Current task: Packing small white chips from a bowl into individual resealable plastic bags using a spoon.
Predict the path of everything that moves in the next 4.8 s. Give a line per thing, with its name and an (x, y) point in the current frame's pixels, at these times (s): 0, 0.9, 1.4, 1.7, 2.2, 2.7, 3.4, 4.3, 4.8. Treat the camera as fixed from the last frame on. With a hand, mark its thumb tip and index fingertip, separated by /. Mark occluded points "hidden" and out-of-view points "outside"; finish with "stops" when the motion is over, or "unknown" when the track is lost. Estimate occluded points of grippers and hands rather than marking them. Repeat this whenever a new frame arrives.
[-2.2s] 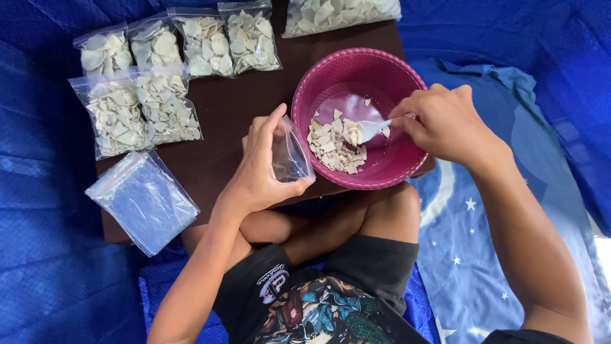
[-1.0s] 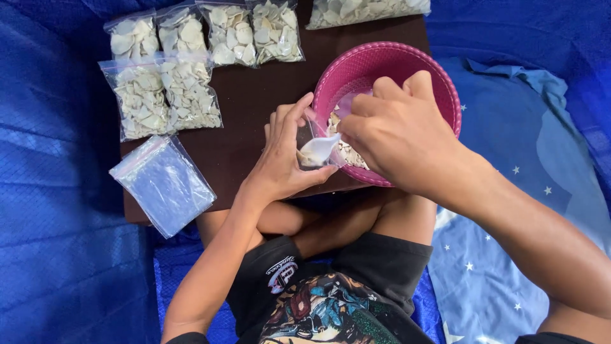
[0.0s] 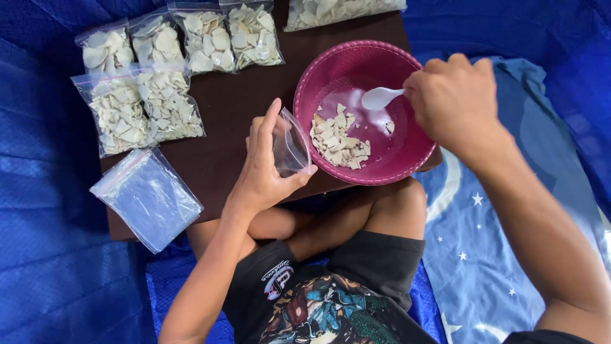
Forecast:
white plastic spoon: (390, 95) (356, 115) (297, 148) (285, 157) (275, 153) (277, 156) (282, 142) (357, 112) (318, 119)
small clear resealable bag: (290, 146) (295, 147) (291, 147) (277, 161) (270, 158) (261, 151) (288, 141) stops
left hand: (312, 169)/(277, 104) (319, 174)/(283, 102) (314, 190)/(275, 97) (272, 142)/(268, 104) (263, 140)/(252, 101) (257, 131)/(242, 91) (320, 166)/(258, 94) (309, 171)/(281, 109) (312, 165)/(289, 108)
right hand: (415, 84)/(417, 85) (390, 113)/(381, 105) (320, 139)/(323, 134) (307, 153)/(309, 144) (300, 147)/(301, 140) (304, 146)/(306, 143) (302, 146)/(303, 136) (395, 106)/(384, 107) (351, 121)/(349, 114)

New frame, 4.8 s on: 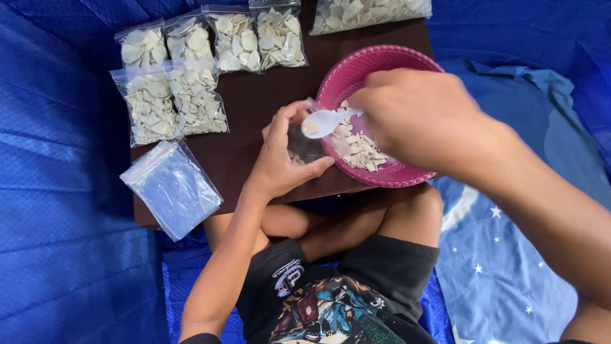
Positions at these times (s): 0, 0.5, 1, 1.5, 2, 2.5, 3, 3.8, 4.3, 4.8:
white plastic spoon: (337, 118) (271, 123) (297, 88) (242, 112) (237, 109) (255, 94) (302, 105) (287, 111) (308, 111) (335, 113)
small clear resealable bag: (305, 141) (285, 146) (260, 130) (253, 130) (248, 134) (234, 121) (243, 128) (253, 124) (262, 139) (271, 157)
left hand: (328, 164)/(308, 107) (261, 112)/(274, 109) (214, 119)/(234, 109) (201, 124)/(214, 106) (270, 160)/(253, 124) (242, 152)/(230, 121) (247, 156)/(233, 131) (249, 166)/(236, 132) (243, 157)/(227, 125) (314, 172)/(234, 116)
right hand: (370, 121)/(368, 114) (291, 112)/(298, 109) (354, 95)/(354, 81) (273, 125)/(268, 121) (268, 123)/(264, 122) (267, 117)/(285, 126) (263, 155)/(286, 146) (266, 158)/(291, 159) (279, 152)/(295, 161) (311, 169)/(325, 177)

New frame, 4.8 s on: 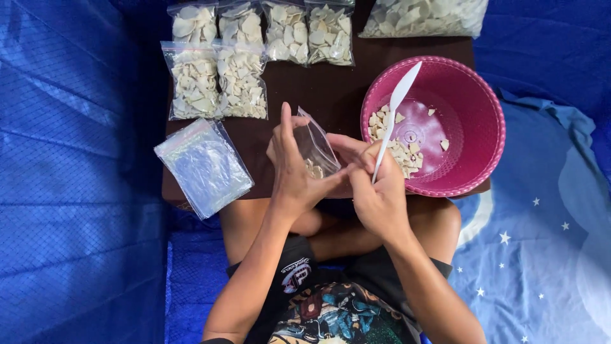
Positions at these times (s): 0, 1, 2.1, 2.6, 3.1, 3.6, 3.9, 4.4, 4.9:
white plastic spoon: (392, 114) (406, 118) (358, 126) (341, 136) (323, 133) (318, 124) (312, 131) (332, 119) (397, 101)
small clear resealable bag: (314, 148) (344, 145) (333, 148) (315, 157) (317, 152) (310, 148) (315, 148) (324, 143) (332, 126)
left hand: (349, 170)/(284, 101) (374, 176)/(339, 111) (358, 177)/(338, 99) (316, 122)/(318, 119) (317, 115)/(321, 116) (332, 175)/(276, 106) (344, 159)/(285, 115) (343, 147)/(303, 111) (362, 130)/(300, 95)
right hand: (355, 166)/(371, 176) (436, 118)/(433, 123) (388, 124)/(396, 122) (371, 124)/(376, 128) (350, 120)/(354, 124) (351, 113)/(353, 117) (335, 117)/(341, 108) (358, 109)/(371, 103) (435, 89)/(442, 81)

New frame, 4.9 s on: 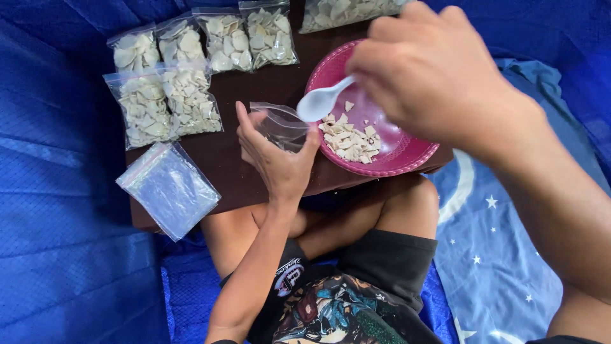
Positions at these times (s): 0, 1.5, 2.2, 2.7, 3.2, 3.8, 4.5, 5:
white plastic spoon: (330, 96) (343, 125) (304, 156) (293, 159) (293, 146) (399, 132) (376, 121) (299, 138)
small clear resealable bag: (282, 130) (304, 147) (293, 173) (289, 164) (290, 164) (295, 155) stops
left hand: (314, 128)/(242, 105) (325, 168)/(294, 104) (287, 147)/(290, 149) (277, 130)/(284, 135) (273, 130)/(282, 113) (310, 175)/(288, 119) (319, 174)/(288, 116) (314, 165)/(287, 106)
right hand: (363, 78)/(369, 69) (378, 114)/(376, 110) (323, 141)/(332, 142) (318, 150)/(323, 149) (316, 141)/(323, 139) (431, 118)/(434, 118) (418, 113)/(408, 115) (320, 127)/(331, 119)

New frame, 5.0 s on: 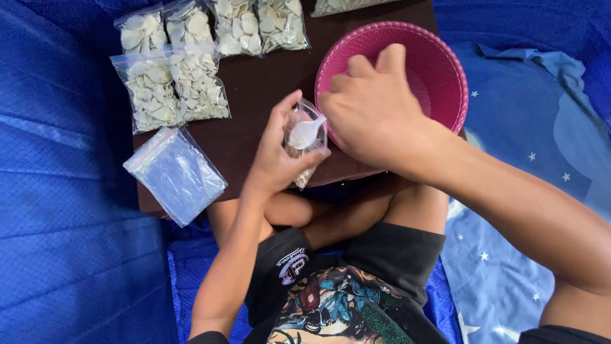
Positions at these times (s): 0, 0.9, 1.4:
white plastic spoon: (311, 128) (396, 110) (390, 105)
small clear resealable bag: (305, 141) (293, 134) (317, 137)
left hand: (326, 157)/(300, 96) (308, 154)/(295, 94) (345, 166)/(310, 96)
right hand: (334, 117)/(345, 109) (430, 101)/(425, 100) (426, 100)/(421, 103)

